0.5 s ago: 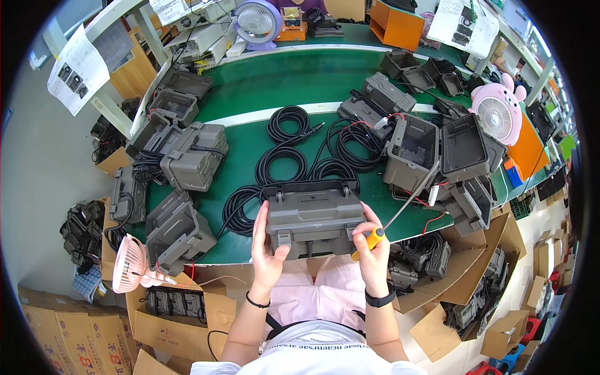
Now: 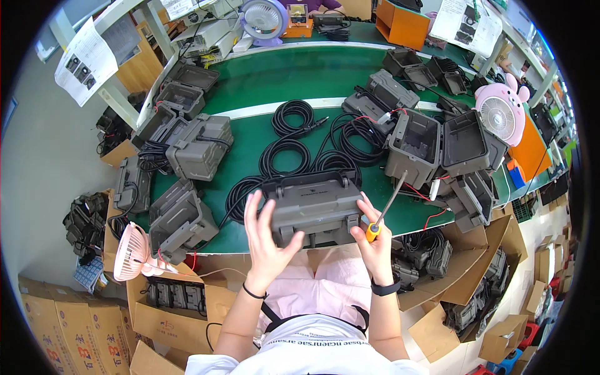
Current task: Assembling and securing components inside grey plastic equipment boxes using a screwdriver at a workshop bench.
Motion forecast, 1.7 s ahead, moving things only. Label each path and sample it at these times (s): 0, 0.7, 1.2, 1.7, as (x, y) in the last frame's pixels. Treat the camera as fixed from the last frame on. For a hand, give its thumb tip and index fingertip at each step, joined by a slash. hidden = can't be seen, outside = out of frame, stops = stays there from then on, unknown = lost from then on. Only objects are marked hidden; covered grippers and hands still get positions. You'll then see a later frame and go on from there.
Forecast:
closed grey plastic equipment box: (315, 212) (311, 208) (296, 194) (298, 195)
yellow-handled screwdriver: (381, 217) (370, 202) (344, 248) (338, 245)
left hand: (304, 233)/(275, 198) (318, 220)/(319, 182) (293, 176)/(283, 153) (296, 177)/(286, 157)
right hand: (348, 229)/(357, 202) (345, 215)/(353, 192) (358, 266)/(358, 251) (348, 262)/(350, 250)

